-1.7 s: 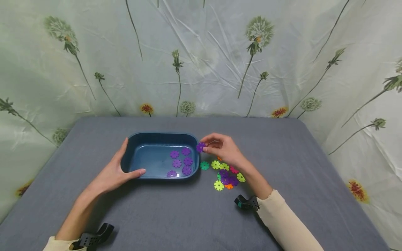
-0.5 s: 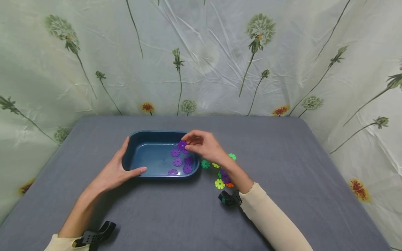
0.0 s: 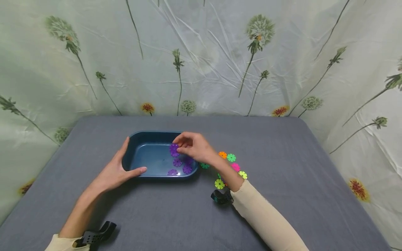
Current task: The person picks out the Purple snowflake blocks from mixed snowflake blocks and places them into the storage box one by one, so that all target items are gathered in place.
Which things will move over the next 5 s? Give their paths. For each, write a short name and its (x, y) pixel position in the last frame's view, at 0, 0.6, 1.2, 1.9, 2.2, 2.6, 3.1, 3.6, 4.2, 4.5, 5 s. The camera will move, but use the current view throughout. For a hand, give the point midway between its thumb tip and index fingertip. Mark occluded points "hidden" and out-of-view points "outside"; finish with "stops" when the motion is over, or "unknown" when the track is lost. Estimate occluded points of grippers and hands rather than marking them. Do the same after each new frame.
purple snowflake block: (174, 149) (164, 150) (162, 153) stops
right hand: (173, 149) (162, 150) (160, 153) (161, 154) (163, 151) (164, 150) (171, 147) (178, 144) (188, 145) (194, 146) (202, 148)

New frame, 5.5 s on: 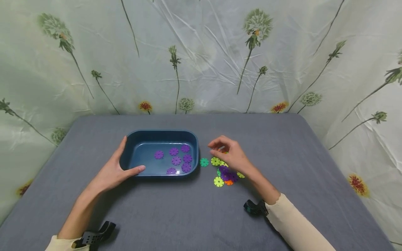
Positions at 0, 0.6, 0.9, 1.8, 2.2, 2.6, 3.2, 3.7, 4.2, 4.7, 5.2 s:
purple snowflake block: (224, 169) (224, 169) (224, 169) (224, 169) (221, 168) (221, 166) (215, 157) (207, 149) (197, 146) (189, 146) (182, 146)
right hand: (208, 150) (217, 156) (220, 159) (221, 170) (219, 168) (219, 167) (212, 158) (206, 150) (196, 145) (187, 146) (180, 146)

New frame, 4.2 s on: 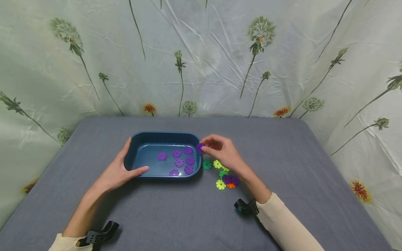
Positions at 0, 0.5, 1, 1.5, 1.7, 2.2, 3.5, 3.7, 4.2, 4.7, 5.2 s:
purple snowflake block: (201, 148) (192, 148) (186, 148) (177, 149) (174, 150) (168, 152) (161, 161) stops
right hand: (199, 148) (191, 148) (183, 148) (175, 149) (172, 150) (167, 151) (169, 152) (173, 151) (184, 150) (196, 150) (205, 155)

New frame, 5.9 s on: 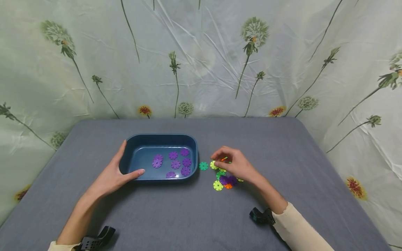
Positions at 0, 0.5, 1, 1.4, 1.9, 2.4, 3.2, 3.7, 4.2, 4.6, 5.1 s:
purple snowflake block: (232, 181) (232, 181) (232, 181) (232, 181) (232, 180) (231, 172) (218, 161) (208, 158) (200, 156) (194, 154) (186, 154)
right hand: (211, 163) (217, 169) (222, 176) (223, 179) (224, 178) (225, 168) (214, 159) (205, 154) (197, 151) (190, 151) (181, 150)

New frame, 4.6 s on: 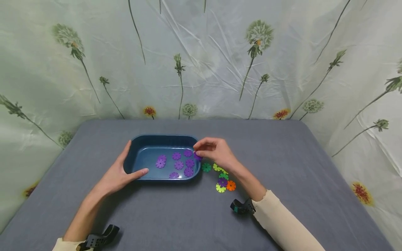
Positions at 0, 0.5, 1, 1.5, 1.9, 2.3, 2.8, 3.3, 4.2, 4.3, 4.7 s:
purple snowflake block: (197, 155) (189, 155) (182, 155) (177, 154) (174, 154) (170, 156) (170, 160) stops
right hand: (193, 152) (184, 151) (177, 151) (172, 151) (168, 152) (166, 153) (165, 157) (165, 156) (178, 152) (181, 152) (191, 153)

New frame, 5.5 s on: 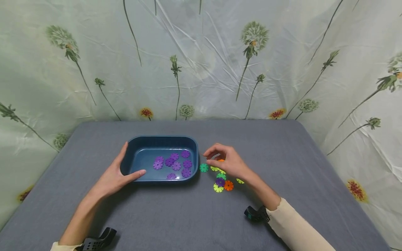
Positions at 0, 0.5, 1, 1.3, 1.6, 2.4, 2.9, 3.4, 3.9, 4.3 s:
purple snowflake block: (220, 182) (220, 182) (220, 182) (220, 182) (220, 182) (218, 184) (218, 184) (218, 185) (216, 182) (212, 176)
right hand: (204, 161) (208, 167) (215, 172) (216, 176) (218, 180) (217, 185) (217, 186) (218, 186) (215, 182) (210, 174)

